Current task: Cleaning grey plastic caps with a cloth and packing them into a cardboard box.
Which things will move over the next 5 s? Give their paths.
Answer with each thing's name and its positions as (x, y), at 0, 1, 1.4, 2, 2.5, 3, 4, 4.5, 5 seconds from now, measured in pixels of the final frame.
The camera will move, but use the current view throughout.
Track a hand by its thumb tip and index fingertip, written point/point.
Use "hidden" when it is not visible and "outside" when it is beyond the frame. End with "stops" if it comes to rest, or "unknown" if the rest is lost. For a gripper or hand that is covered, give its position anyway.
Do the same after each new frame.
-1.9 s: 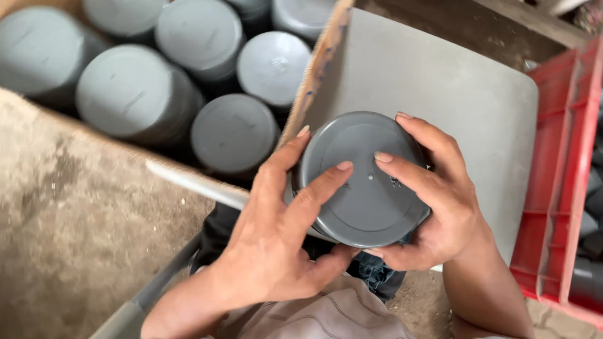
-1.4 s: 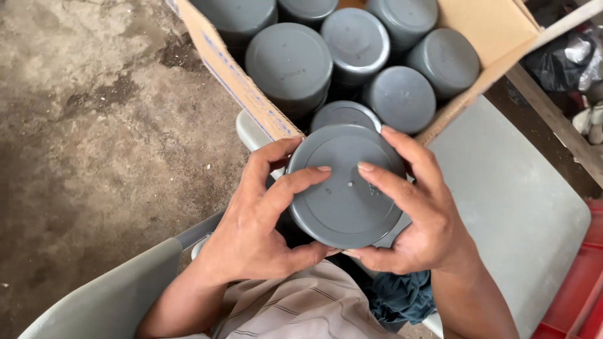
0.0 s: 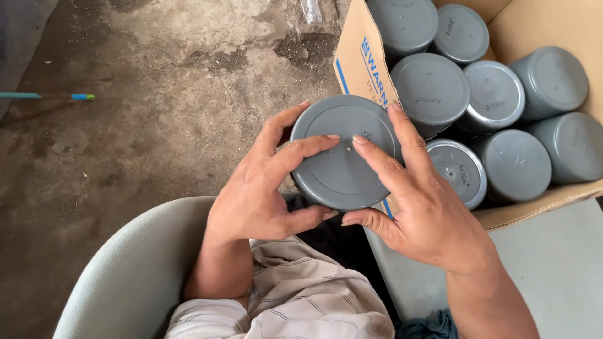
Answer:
grey plastic cap: (347, 152) (385, 156) (385, 152) (390, 149) (390, 151) (391, 151) (421, 180) (541, 278) outside
left hand: (323, 208)/(333, 140) (354, 207)/(375, 145) (363, 204)/(376, 140) (371, 203)/(382, 137) (370, 205)/(382, 140) (371, 205)/(383, 140) (393, 235)/(391, 136) (484, 320)/(529, 223) outside
right hand: (349, 223)/(359, 140) (373, 225)/(406, 146) (375, 217)/(410, 140) (378, 212)/(413, 137) (378, 213)/(415, 138) (377, 213)/(414, 139) (405, 241)/(451, 170) (491, 330)/(583, 286) outside

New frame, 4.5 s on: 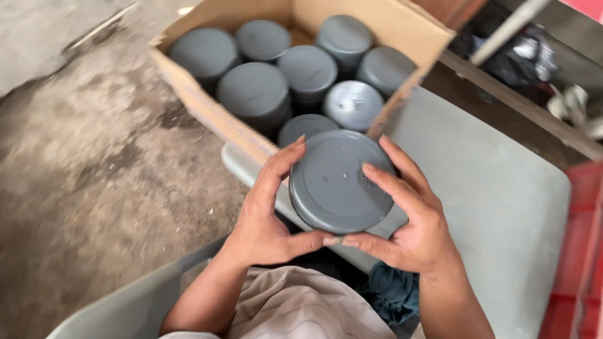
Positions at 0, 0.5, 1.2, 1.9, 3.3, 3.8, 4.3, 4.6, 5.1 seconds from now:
grey plastic cap: (342, 181) (481, 229) (419, 198) (413, 214) (394, 220) (392, 220) (393, 219) (388, 221) (387, 217)
dark teal cloth: (393, 292) (393, 292) (405, 278) (412, 259) (392, 270) (396, 265) (395, 264) (377, 262) (390, 260)
left hand: (331, 236)/(300, 150) (447, 264)/(466, 203) (411, 230)/(414, 185) (403, 247)/(422, 205) (375, 248)/(390, 222) (376, 251)/(396, 222) (375, 254)/(395, 221) (371, 248)/(395, 214) (374, 249)/(391, 222)
right hand: (346, 239)/(369, 168) (461, 269)/(510, 230) (412, 257)/(436, 234) (427, 223)/(445, 213) (396, 238)/(404, 222) (406, 225)/(414, 215) (407, 224)/(415, 216) (372, 238)/(384, 227) (402, 224)/(413, 216)

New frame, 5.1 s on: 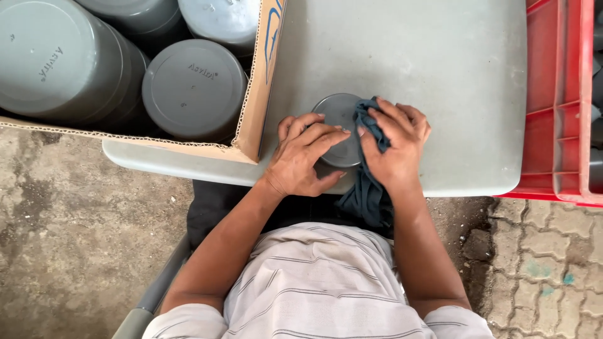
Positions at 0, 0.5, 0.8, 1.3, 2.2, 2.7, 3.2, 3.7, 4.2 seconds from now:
dark teal cloth: (366, 169) (364, 171) (354, 174) (363, 174) (353, 175) (355, 179) (352, 178) (359, 178) (353, 183)
left hand: (342, 174)/(348, 135) (345, 176)/(346, 127) (341, 169)/(345, 118) (341, 173)/(346, 123) (336, 176)/(339, 121) (342, 176)/(341, 123) (341, 173)/(339, 121) (348, 180)/(347, 132) (345, 172)/(343, 133)
right hand: (362, 128)/(371, 112) (358, 129)/(363, 115) (336, 157)/(341, 140) (360, 132)/(367, 118) (342, 145)/(347, 128) (356, 145)/(353, 119) (351, 146)/(351, 124) (362, 142)/(358, 120) (351, 157)/(350, 138)

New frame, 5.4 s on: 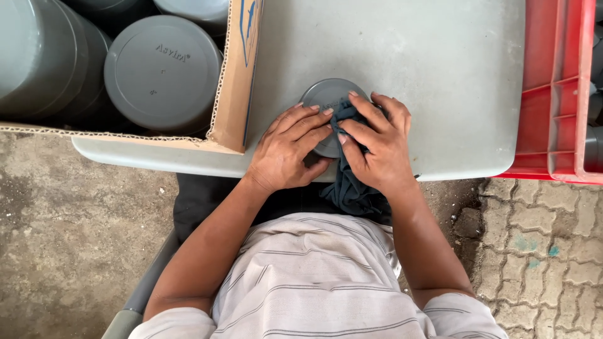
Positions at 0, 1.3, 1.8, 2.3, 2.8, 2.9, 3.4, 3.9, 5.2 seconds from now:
left hand: (331, 156)/(334, 127) (331, 163)/(332, 135) (333, 169)/(335, 128) (332, 167)/(336, 124) (334, 168)/(337, 115) (335, 168)/(335, 115) (333, 168)/(336, 118) (333, 169)/(336, 120) (336, 162)/(327, 120)
right hand: (343, 131)/(338, 126) (347, 117)/(346, 106) (353, 118)/(348, 105) (356, 114)/(353, 100) (345, 135)/(344, 121) (354, 118)/(350, 106) (341, 128)/(336, 117) (337, 153)/(332, 145) (338, 141)/(332, 131)

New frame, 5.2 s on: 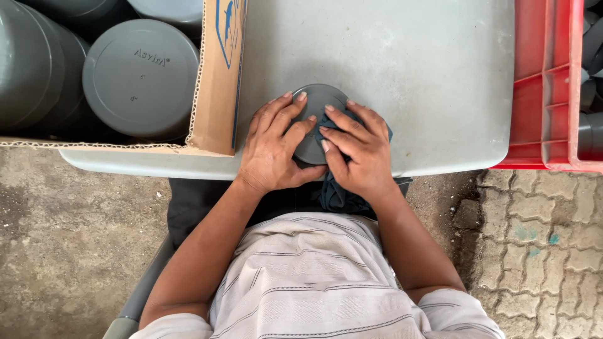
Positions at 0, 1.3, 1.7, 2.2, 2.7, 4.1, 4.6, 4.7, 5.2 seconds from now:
dark teal cloth: (337, 172) (344, 163) (341, 167) (335, 173) (334, 173) (349, 161) (340, 168) (345, 161) (339, 167)
left hand: (326, 161)/(314, 119) (324, 164)/(315, 133) (327, 167)/(323, 126) (325, 163)/(325, 126) (327, 169)/(328, 118) (324, 165)/(324, 120) (323, 167)/(323, 119) (322, 167)/(322, 122) (324, 170)/(323, 125)
right hand: (326, 141)/(319, 131) (337, 119)/(330, 115) (337, 128)/(330, 120) (331, 147)/(326, 135) (329, 147)/(323, 136) (345, 111)/(338, 95) (340, 129)/(331, 114) (345, 113)/(335, 97) (336, 128)/(332, 112)

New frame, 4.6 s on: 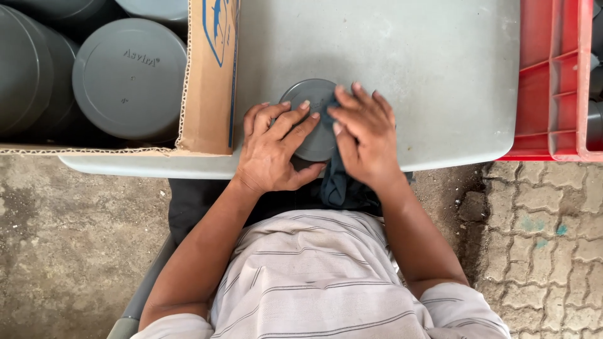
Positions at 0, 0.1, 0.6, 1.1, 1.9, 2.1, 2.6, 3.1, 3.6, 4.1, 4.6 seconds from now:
grey plastic cap: (315, 120) (315, 120) (315, 124) (314, 124) (316, 122) (315, 114) (316, 117) (317, 118) (340, 133) (339, 144) (340, 141)
dark teal cloth: (338, 165) (343, 158) (337, 164) (331, 170) (347, 157) (352, 153) (351, 160) (351, 160) (366, 162) (362, 153) (359, 152)
left hand: (322, 164)/(319, 116) (320, 164)/(319, 118) (322, 168)/(319, 121) (321, 165)/(321, 112) (323, 169)/(322, 124) (323, 165)/(325, 118) (330, 161)/(317, 106) (336, 161)/(318, 106) (340, 167)/(330, 114) (360, 171)/(350, 124) (354, 166)/(354, 122)
right hand: (337, 125)/(328, 110) (342, 109)/(332, 93) (333, 125)/(329, 108) (322, 146)/(317, 130) (340, 108)/(336, 93) (354, 97)/(367, 73) (341, 139)/(338, 110) (353, 129)/(352, 101) (399, 113)/(386, 95) (379, 148)/(363, 119) (378, 142)/(367, 117)

